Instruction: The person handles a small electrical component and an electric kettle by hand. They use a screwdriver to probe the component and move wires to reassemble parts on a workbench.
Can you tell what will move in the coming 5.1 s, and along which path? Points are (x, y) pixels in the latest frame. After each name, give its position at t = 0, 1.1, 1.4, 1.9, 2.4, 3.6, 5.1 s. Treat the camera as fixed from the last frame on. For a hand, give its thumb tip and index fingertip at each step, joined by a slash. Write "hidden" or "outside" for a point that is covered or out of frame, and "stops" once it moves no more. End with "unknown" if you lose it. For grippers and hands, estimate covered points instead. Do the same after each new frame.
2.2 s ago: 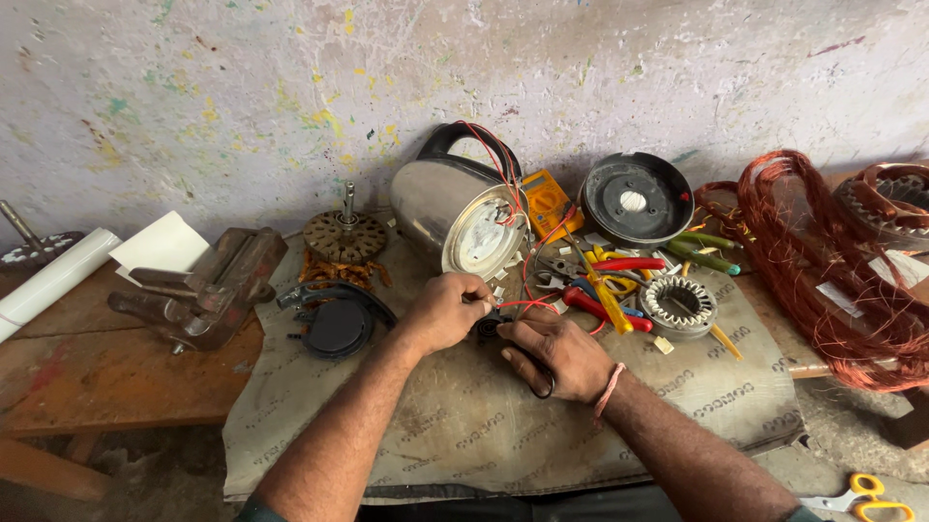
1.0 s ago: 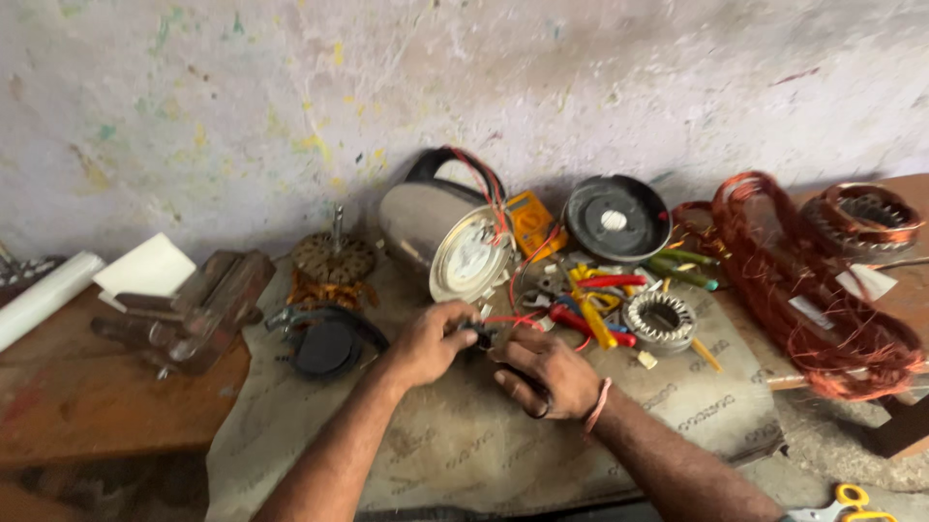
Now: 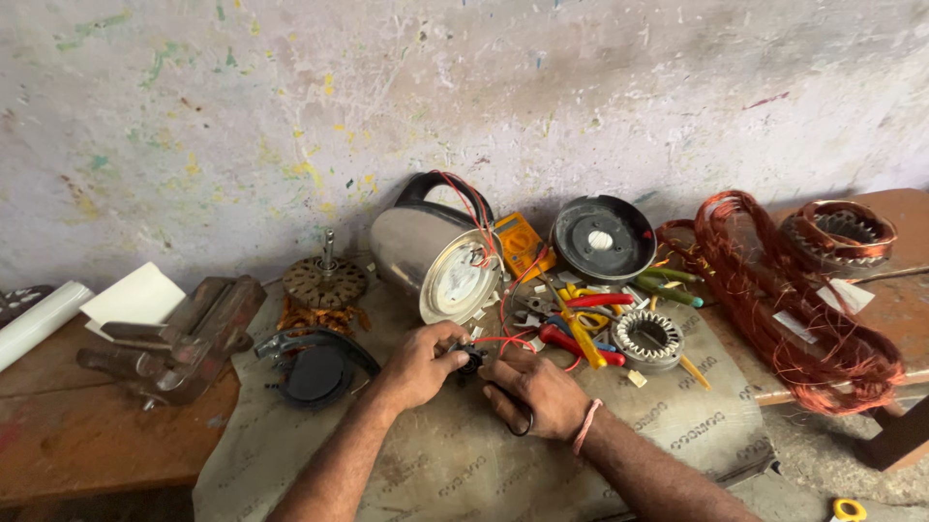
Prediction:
small black and silver kettle thermostat: (467, 360) (469, 359) (469, 360) (473, 344) (474, 317) (502, 334) (488, 328)
red and black multimeter test leads: (505, 348) (505, 347) (504, 347) (510, 350) (514, 343) (525, 362) (525, 362)
left hand: (466, 357)/(466, 341) (467, 358)/(467, 340) (465, 357)/(466, 339) (468, 351)/(469, 330) (474, 345)/(458, 306) (509, 357)/(490, 310) (497, 346)/(482, 311)
right hand: (491, 394)/(485, 376) (489, 391)/(484, 366) (489, 391)/(485, 367) (523, 343)/(523, 318) (519, 354)/(520, 305) (520, 352)/(516, 322) (594, 356)/(601, 339)

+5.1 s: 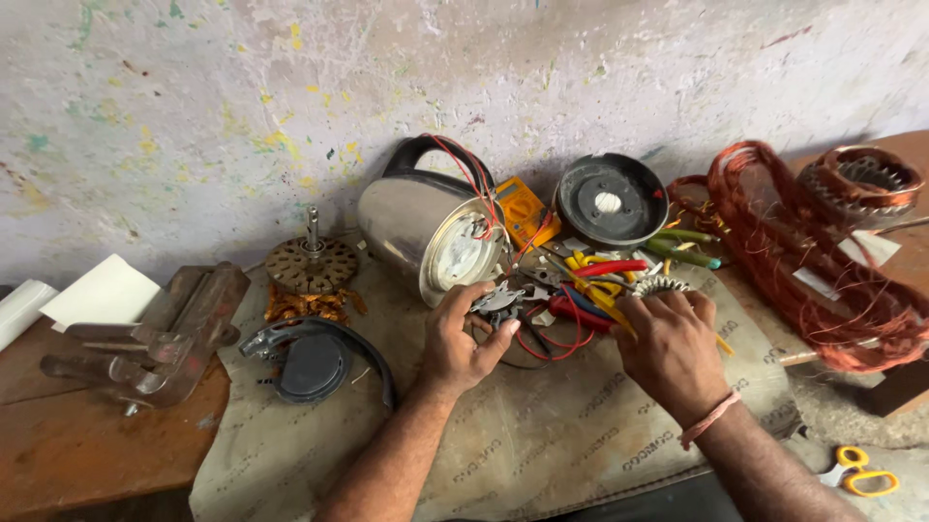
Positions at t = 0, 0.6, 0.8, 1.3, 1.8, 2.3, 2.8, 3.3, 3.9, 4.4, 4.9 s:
small black and silver kettle thermostat: (499, 304) (494, 302) (492, 303) (493, 301) (498, 305) (504, 308) (509, 311) (512, 311) (517, 312) (520, 313) (506, 306)
yellow-handled screwdriver: (604, 302) (636, 327) (623, 324) (684, 357) (655, 337) (644, 343) (642, 344) (645, 338) (644, 347) (640, 373) (679, 351)
left hand: (511, 323)/(492, 286) (503, 323)/(488, 280) (502, 325)/(488, 281) (505, 325)/(491, 284) (508, 326)/(494, 282) (513, 330)/(501, 282) (516, 333)/(503, 285) (518, 332)/(509, 287) (525, 333)/(517, 292) (524, 334)/(518, 291) (518, 327)/(502, 288)
right hand: (615, 327)/(623, 309) (658, 307)/(667, 288) (618, 330)/(624, 299) (593, 351)/(587, 338) (566, 330)/(569, 322) (559, 339)/(558, 330) (553, 338)/(554, 329) (557, 334)/(560, 327) (558, 336)/(561, 331) (555, 341)/(561, 340) (593, 324)/(591, 320)

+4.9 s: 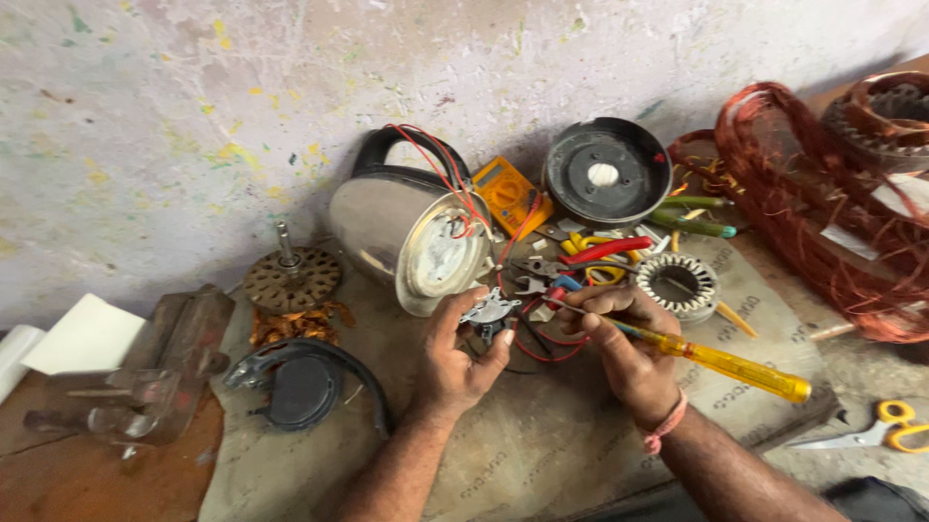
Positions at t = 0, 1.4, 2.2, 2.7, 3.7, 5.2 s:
small black and silver kettle thermostat: (491, 312) (489, 313) (501, 318) (508, 318) (501, 315) (492, 310)
yellow-handled screwdriver: (688, 351) (663, 352) (650, 348) (638, 375) (647, 338) (665, 363)
left hand: (506, 334)/(483, 292) (502, 336)/(482, 290) (510, 340)/(494, 293) (515, 341)/(499, 294) (509, 337)/(491, 288) (503, 335)/(465, 270)
right hand: (588, 324)/(586, 319) (567, 340)/(566, 335) (553, 336)/(552, 332) (548, 344)/(549, 337) (552, 329)/(551, 326) (564, 335)/(567, 329)

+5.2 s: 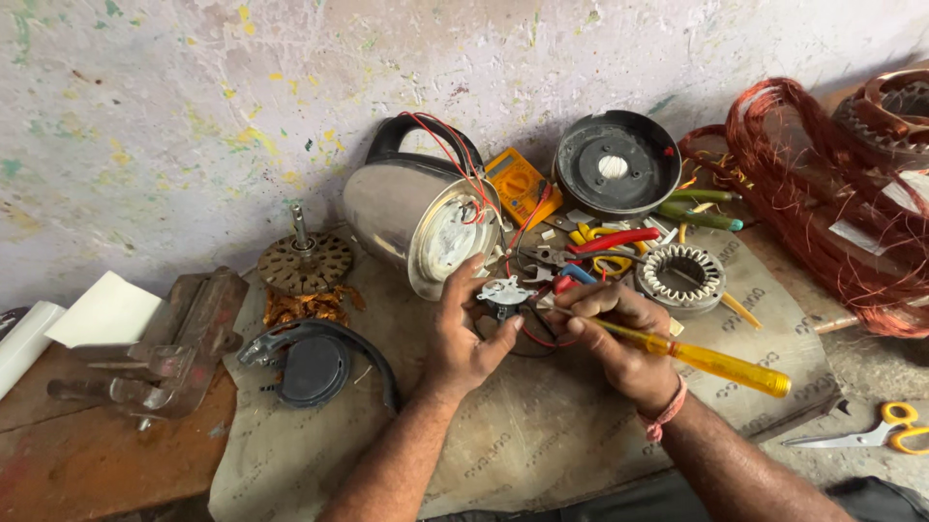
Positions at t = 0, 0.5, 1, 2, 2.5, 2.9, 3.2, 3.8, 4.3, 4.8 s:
small black and silver kettle thermostat: (505, 296) (510, 299) (520, 303) (516, 297) (518, 297) (515, 294) (515, 297) (521, 293) (496, 281) (457, 324)
yellow-handled screwdriver: (675, 349) (646, 360) (641, 366) (649, 335) (657, 333) (626, 375) (652, 333) (631, 368) (666, 302) (668, 295)
left hand: (515, 321)/(479, 256) (518, 324)/(488, 258) (515, 325)/(495, 259) (519, 323)/(494, 261) (524, 319)/(497, 260) (520, 319)/(494, 257) (520, 320)/(496, 259) (518, 316)/(498, 257) (512, 310)/(477, 257) (484, 356)/(412, 290)
right hand: (576, 322)/(580, 315) (553, 331)/(555, 329) (552, 328)/(559, 322) (556, 312)/(560, 312) (560, 310)/(564, 312) (544, 320)/(554, 321) (555, 310)/(563, 312) (547, 316)/(559, 318) (582, 287)/(580, 290) (583, 280)/(580, 280)

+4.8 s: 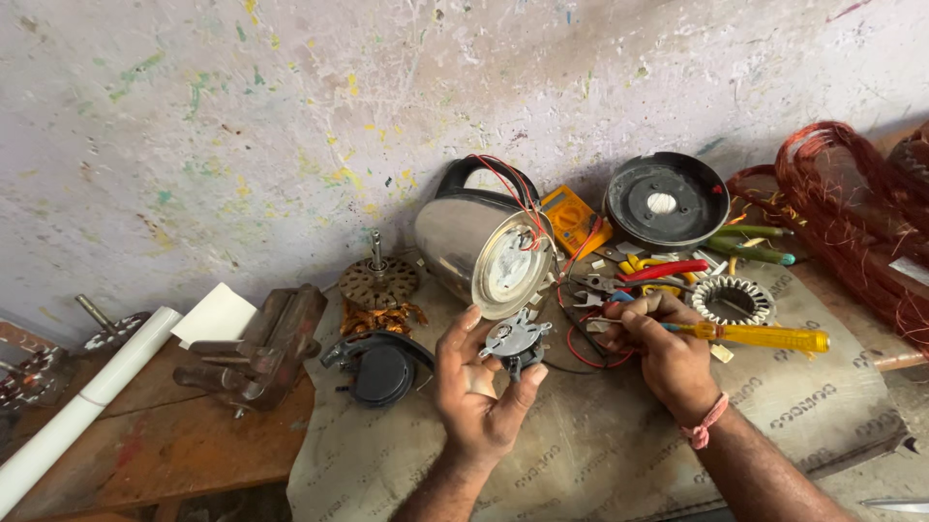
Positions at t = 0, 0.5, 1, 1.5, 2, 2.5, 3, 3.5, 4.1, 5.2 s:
small black and silver kettle thermostat: (514, 341) (511, 341) (511, 343) (506, 348) (501, 346) (502, 348) (497, 340) (524, 315) (554, 324) (556, 323)
yellow-handled screwdriver: (718, 332) (715, 331) (715, 333) (713, 333) (713, 334) (711, 334) (709, 333) (700, 336) (683, 366) (689, 386)
left hand: (537, 372)/(475, 309) (535, 376)/(469, 308) (531, 374)/(470, 308) (521, 381)/(463, 305) (518, 378)/(459, 302) (517, 379)/(460, 305) (517, 374)/(464, 307) (542, 336)/(517, 296) (565, 346)/(546, 295) (566, 346)/(549, 303)
right hand: (632, 314)/(629, 313) (629, 316)/(625, 317) (627, 318)/(622, 319) (626, 321)/(620, 321) (625, 322)/(620, 321) (623, 322)/(618, 322) (622, 322)/(616, 322) (609, 331)/(611, 326) (596, 346)/(597, 339) (597, 354)/(601, 351)

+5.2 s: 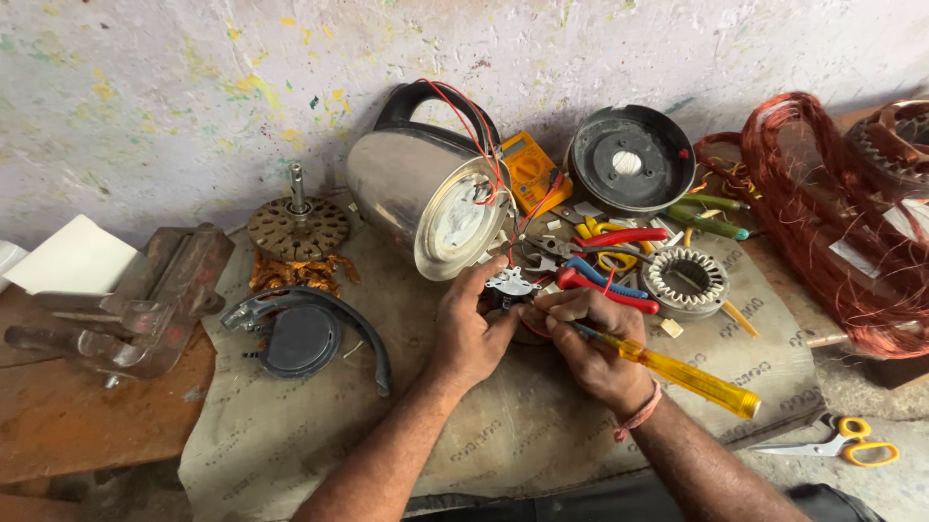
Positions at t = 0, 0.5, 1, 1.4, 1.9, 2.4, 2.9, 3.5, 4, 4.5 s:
yellow-handled screwdriver: (647, 360) (640, 380) (643, 392) (635, 401) (634, 396) (653, 387) (652, 385) (646, 383) (659, 401) (649, 390)
right hand: (554, 320)/(558, 318) (555, 325)/(562, 323) (556, 332)/(561, 328) (550, 337)/(557, 330) (557, 324)/(569, 322) (557, 327)/(568, 324) (556, 329)/(565, 327) (557, 319)/(568, 322) (561, 328)/(574, 331) (559, 331)/(565, 331)

